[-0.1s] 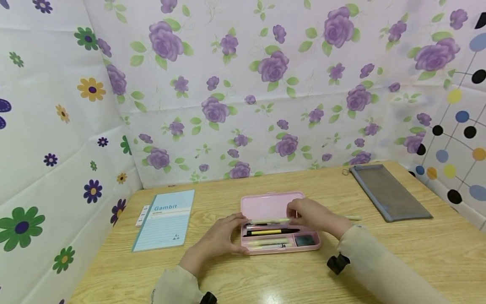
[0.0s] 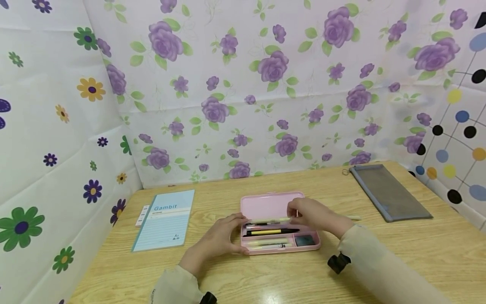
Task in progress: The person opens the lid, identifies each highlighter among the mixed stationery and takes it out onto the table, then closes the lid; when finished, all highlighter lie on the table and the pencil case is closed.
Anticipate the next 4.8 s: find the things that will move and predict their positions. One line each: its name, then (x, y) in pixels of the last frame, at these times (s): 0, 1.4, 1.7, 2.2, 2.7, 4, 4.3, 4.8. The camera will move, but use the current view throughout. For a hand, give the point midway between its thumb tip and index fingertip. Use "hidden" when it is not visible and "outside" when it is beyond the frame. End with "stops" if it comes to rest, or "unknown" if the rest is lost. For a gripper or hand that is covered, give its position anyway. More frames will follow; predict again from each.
pale yellow highlighter: (272, 220) (293, 208) (302, 204) (316, 203) (331, 205) (339, 210) stops
right hand: (286, 219) (308, 206) (318, 204) (332, 203) (344, 206) (349, 210) stops

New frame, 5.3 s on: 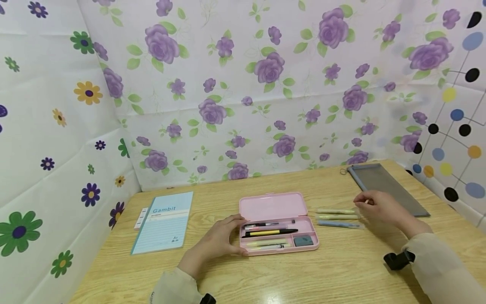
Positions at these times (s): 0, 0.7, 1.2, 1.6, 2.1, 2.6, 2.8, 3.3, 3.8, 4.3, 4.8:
right hand: (348, 202) (342, 191) (329, 192) (312, 201) (295, 214) (283, 221) (280, 223) (278, 226) (279, 226) (279, 225) (282, 222)

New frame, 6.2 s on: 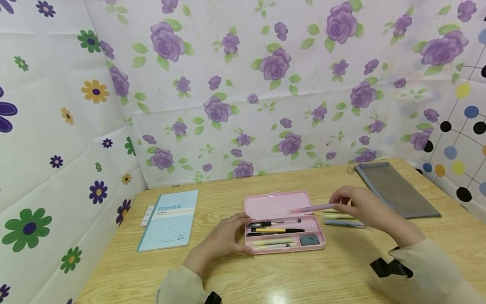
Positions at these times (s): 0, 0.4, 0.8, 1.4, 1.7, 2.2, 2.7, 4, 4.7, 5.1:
purple and pink highlighter: (314, 208) (332, 209) (343, 211) (352, 221) (352, 226) (351, 226) (351, 228) stops
right hand: (326, 205) (343, 206) (356, 209) (365, 218) (365, 223) (364, 226) (363, 230) (354, 213) (321, 217) (301, 230)

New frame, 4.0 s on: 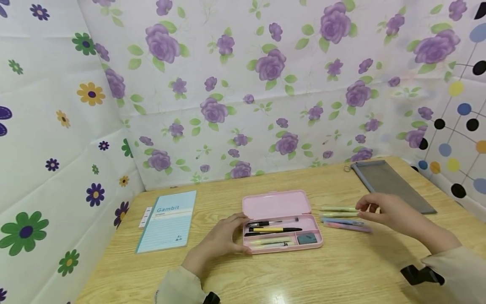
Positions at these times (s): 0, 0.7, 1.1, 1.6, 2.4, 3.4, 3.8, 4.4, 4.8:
white and yellow highlighter: (270, 245) (270, 245) (270, 245) (270, 245) (270, 246) (273, 245) (275, 240) (288, 228) (301, 222)
right hand: (350, 211) (318, 216) (298, 228) (285, 240) (282, 245) (282, 242) (286, 238) (301, 228) (312, 223)

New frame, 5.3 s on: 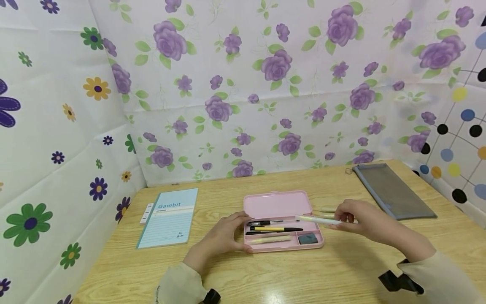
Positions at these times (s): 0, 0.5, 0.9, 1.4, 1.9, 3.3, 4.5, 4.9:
white and yellow highlighter: (320, 220) (335, 223) (343, 227) (347, 232) (347, 232) (348, 234) (353, 236) (353, 236)
right hand: (330, 224) (346, 228) (352, 231) (355, 235) (356, 237) (355, 234) (327, 217) (308, 221)

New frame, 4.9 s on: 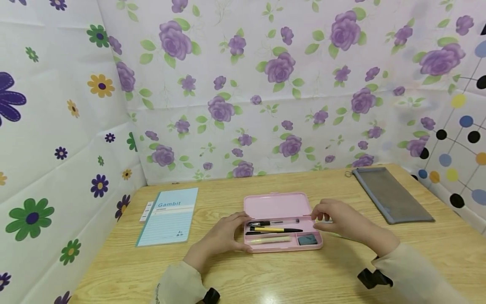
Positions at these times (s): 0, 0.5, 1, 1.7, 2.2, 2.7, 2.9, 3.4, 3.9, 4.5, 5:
cream yellow highlighter: (271, 240) (271, 240) (271, 240) (269, 242) (270, 241) (270, 240) (272, 238) (280, 229) (296, 226) (311, 227) (325, 229)
right hand: (309, 222) (289, 230) (280, 235) (278, 240) (279, 240) (281, 236) (283, 234) (293, 227) (309, 224) (324, 227) (337, 232)

